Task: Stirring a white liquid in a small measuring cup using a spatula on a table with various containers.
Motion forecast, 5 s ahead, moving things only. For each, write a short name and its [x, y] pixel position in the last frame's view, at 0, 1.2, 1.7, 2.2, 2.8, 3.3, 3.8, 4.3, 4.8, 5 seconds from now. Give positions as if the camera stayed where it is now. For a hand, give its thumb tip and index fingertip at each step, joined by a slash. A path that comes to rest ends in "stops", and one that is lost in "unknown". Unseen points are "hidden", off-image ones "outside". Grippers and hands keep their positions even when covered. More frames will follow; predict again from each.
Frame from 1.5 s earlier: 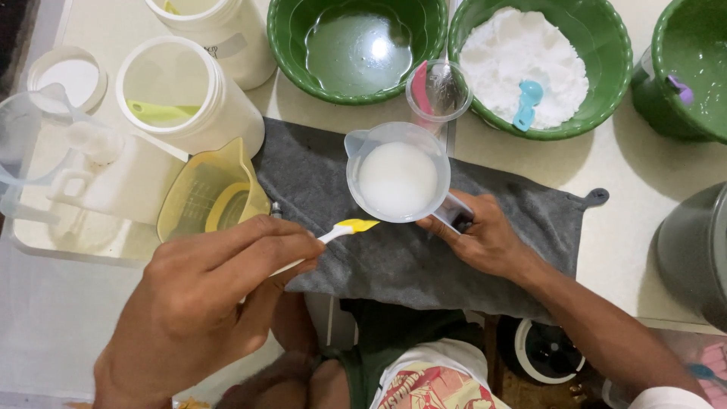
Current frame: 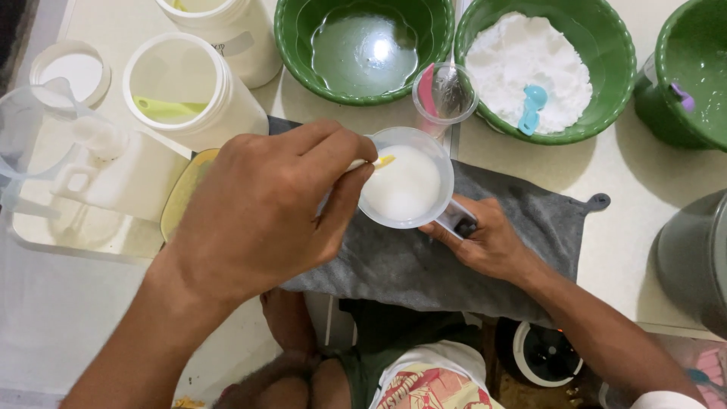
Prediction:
white spatula with yellow tip: [357, 166] [383, 198] [378, 189] [386, 212] [315, 169] [339, 197] [331, 175] [376, 197] [363, 214] [355, 207]
left hand: [362, 166]/[359, 163] [372, 216]/[372, 210] [362, 205]/[365, 205] [365, 231]/[371, 224] [289, 161]/[288, 158] [325, 203]/[326, 193] [314, 185]/[313, 174] [358, 218]/[375, 214] [354, 239]/[357, 236] [343, 231]/[346, 224]
right hand: [423, 228]/[425, 218] [422, 230]/[430, 226] [423, 228]/[430, 225] [423, 227]/[432, 228] [425, 226]/[429, 221] [425, 224]/[430, 224] [427, 224]/[426, 218] [434, 216]/[452, 234] [443, 207]/[456, 228] [449, 208]/[451, 226]

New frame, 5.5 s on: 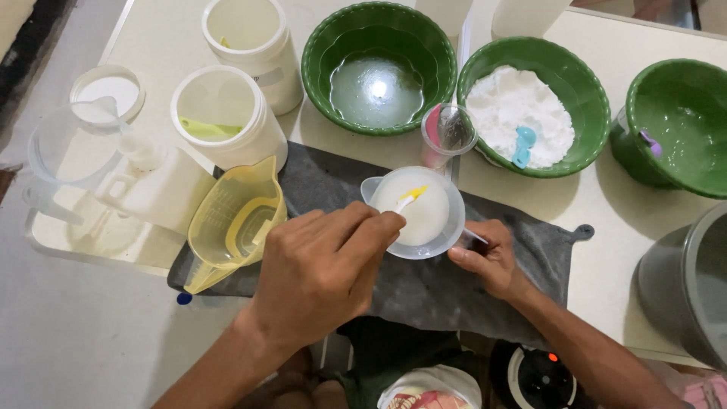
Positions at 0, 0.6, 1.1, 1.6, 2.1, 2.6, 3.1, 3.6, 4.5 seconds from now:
white spatula with yellow tip: [400, 207] [386, 221] [382, 194] [409, 226] [375, 257] [362, 259] [368, 262] [352, 249] [317, 214]
left hand: [380, 222]/[393, 224] [380, 226]/[385, 220] [362, 217]/[384, 209] [367, 250]/[414, 243] [326, 273]/[374, 272] [301, 275]/[354, 280] [325, 324]/[363, 288] [322, 270]/[338, 260] [295, 206]/[309, 208]
right hand: [449, 249]/[467, 262] [444, 253]/[442, 257] [446, 252]/[442, 257] [452, 242]/[453, 252] [452, 237]/[459, 252] [452, 235]/[464, 251] [452, 234]/[459, 249] [453, 235]/[464, 252] [447, 241]/[459, 259]

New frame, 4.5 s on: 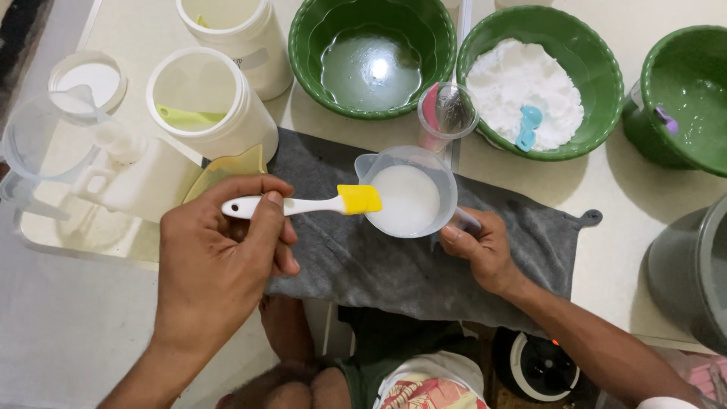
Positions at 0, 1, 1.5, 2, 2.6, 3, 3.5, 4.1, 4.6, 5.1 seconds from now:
white spatula with yellow tip: [302, 204] [378, 213] [401, 219] [402, 238] [401, 237] [414, 237] [423, 243] [416, 238] [397, 224] [413, 225]
left hand: [277, 197]/[293, 198] [367, 232]/[379, 204] [379, 239]/[386, 231] [402, 262]/[394, 262] [404, 260]/[399, 260] [409, 267]/[404, 262] [416, 272]/[414, 267] [405, 265]/[408, 254] [382, 255]/[387, 242] [394, 260]/[400, 244]
right hand: [445, 229]/[458, 247] [447, 234]/[456, 251] [446, 236]/[455, 249] [443, 233]/[448, 247] [444, 233]/[452, 248] [442, 232]/[453, 249] [441, 233]/[443, 246] [442, 232]/[436, 240] [441, 233]/[452, 249] [442, 233]/[445, 247]

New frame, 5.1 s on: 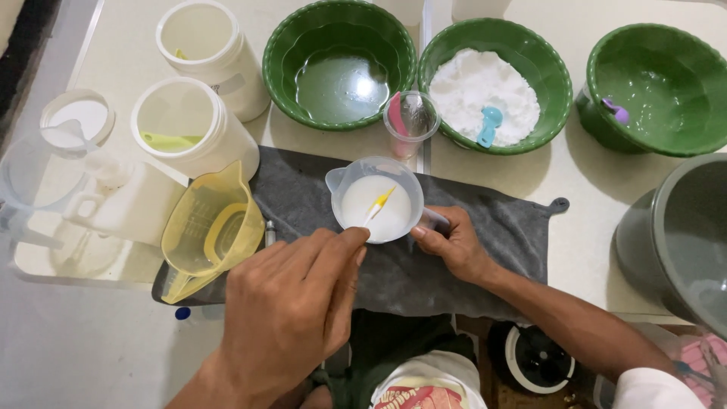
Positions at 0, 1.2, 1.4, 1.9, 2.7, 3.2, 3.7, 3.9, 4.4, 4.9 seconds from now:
white spatula with yellow tip: [371, 216] [364, 226] [374, 221] [357, 214] [316, 216] [314, 224] [342, 225] [347, 225] [361, 224] [365, 229]
small clear measuring cup: [377, 200] [376, 200] [375, 199] [374, 200] [388, 201] [391, 208] [392, 213] [388, 212] [384, 210] [381, 208]
left hand: [356, 248]/[362, 235] [356, 250]/[358, 245] [360, 253]/[365, 239] [341, 242]/[347, 230] [285, 219]/[302, 213] [288, 240]/[298, 225] [323, 251]/[329, 242] [329, 254]/[337, 244] [344, 254]/[351, 242] [349, 256]/[353, 244]
right hand: [414, 230]/[419, 244] [412, 231]/[424, 245] [412, 230]/[419, 243] [411, 231]/[423, 246] [420, 228]/[437, 245] [423, 238]/[446, 248] [423, 245]/[435, 248] [421, 244]/[437, 248] [421, 233]/[434, 246] [420, 228]/[431, 245]

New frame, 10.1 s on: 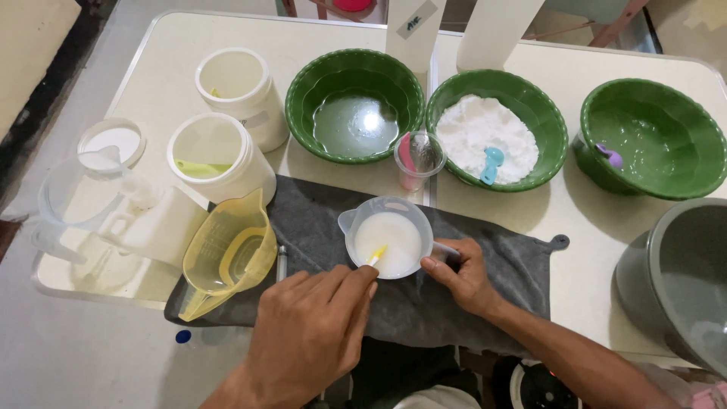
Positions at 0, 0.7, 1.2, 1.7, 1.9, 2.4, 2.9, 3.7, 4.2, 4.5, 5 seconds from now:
white spatula with yellow tip: [374, 260] [372, 262] [367, 257] [368, 262] [362, 265] [366, 265] [366, 263] [369, 264] [368, 265] [371, 265] [365, 246]
left hand: [370, 287]/[372, 280] [370, 286]/[371, 279] [362, 279]/[363, 272] [360, 293]/[365, 274] [358, 292]/[358, 278] [356, 299]/[359, 283] [355, 295]/[359, 283] [360, 294]/[365, 279] [359, 294]/[362, 282] [359, 293]/[365, 280] [352, 279]/[358, 263]

